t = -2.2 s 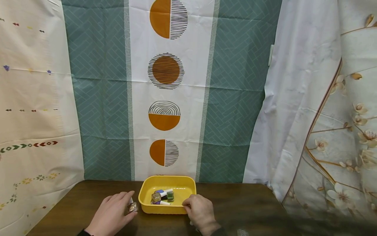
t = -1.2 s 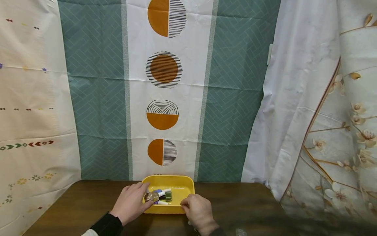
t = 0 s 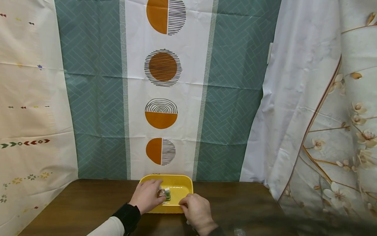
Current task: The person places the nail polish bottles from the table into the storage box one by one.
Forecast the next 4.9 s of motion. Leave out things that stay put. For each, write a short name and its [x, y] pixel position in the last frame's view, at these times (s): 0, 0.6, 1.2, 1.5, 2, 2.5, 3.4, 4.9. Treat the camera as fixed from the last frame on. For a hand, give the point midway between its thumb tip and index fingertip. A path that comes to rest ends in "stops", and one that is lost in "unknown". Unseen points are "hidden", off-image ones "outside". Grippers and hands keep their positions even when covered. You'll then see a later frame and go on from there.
clear glitter nail polish bottle: [161, 193] [165, 193] [166, 194] [165, 194] [166, 194] [165, 194] [168, 202] [168, 202]
left hand: [162, 191] [165, 192] [165, 192] [165, 193] [164, 195] [165, 194] [153, 189] [145, 207]

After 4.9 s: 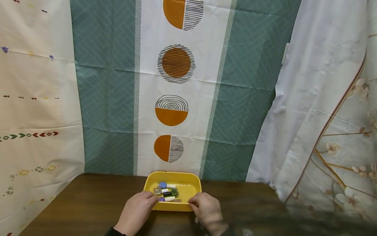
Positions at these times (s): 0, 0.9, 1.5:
right hand: [187, 206] [187, 205] [195, 206]

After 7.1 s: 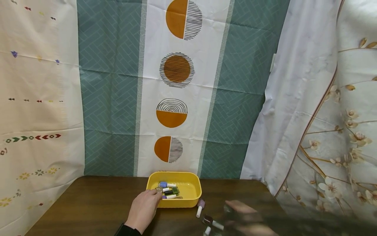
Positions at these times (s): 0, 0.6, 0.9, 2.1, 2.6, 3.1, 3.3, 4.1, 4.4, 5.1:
gray glitter nail polish bottle with black cap: [227, 210] [215, 204] [208, 199] [192, 190] [188, 187] [185, 188] stops
right hand: [225, 213] [211, 207] [203, 202] [185, 193] [181, 192] [180, 194] [180, 195] stops

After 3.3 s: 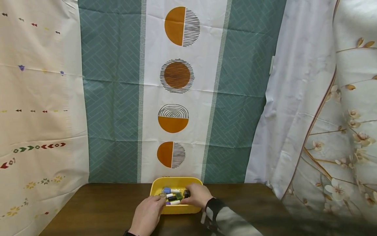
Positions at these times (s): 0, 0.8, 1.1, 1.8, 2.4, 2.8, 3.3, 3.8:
right hand: [183, 201] [182, 202] [181, 203] [182, 203] [181, 199] [182, 193] [185, 195] [193, 201]

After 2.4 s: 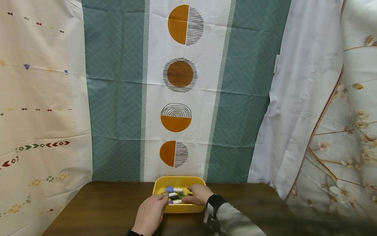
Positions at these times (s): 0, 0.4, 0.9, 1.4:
right hand: [184, 199] [184, 193] [187, 195] [196, 200]

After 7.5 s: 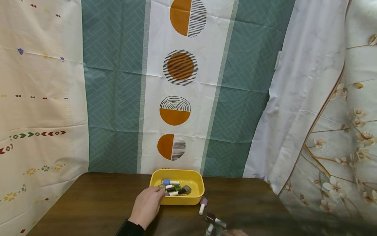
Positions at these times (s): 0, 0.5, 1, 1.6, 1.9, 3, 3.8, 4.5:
dark navy nail polish bottle with silver cap: hidden hidden [219, 229] [214, 220] [209, 211] [198, 194] [195, 188] [191, 188]

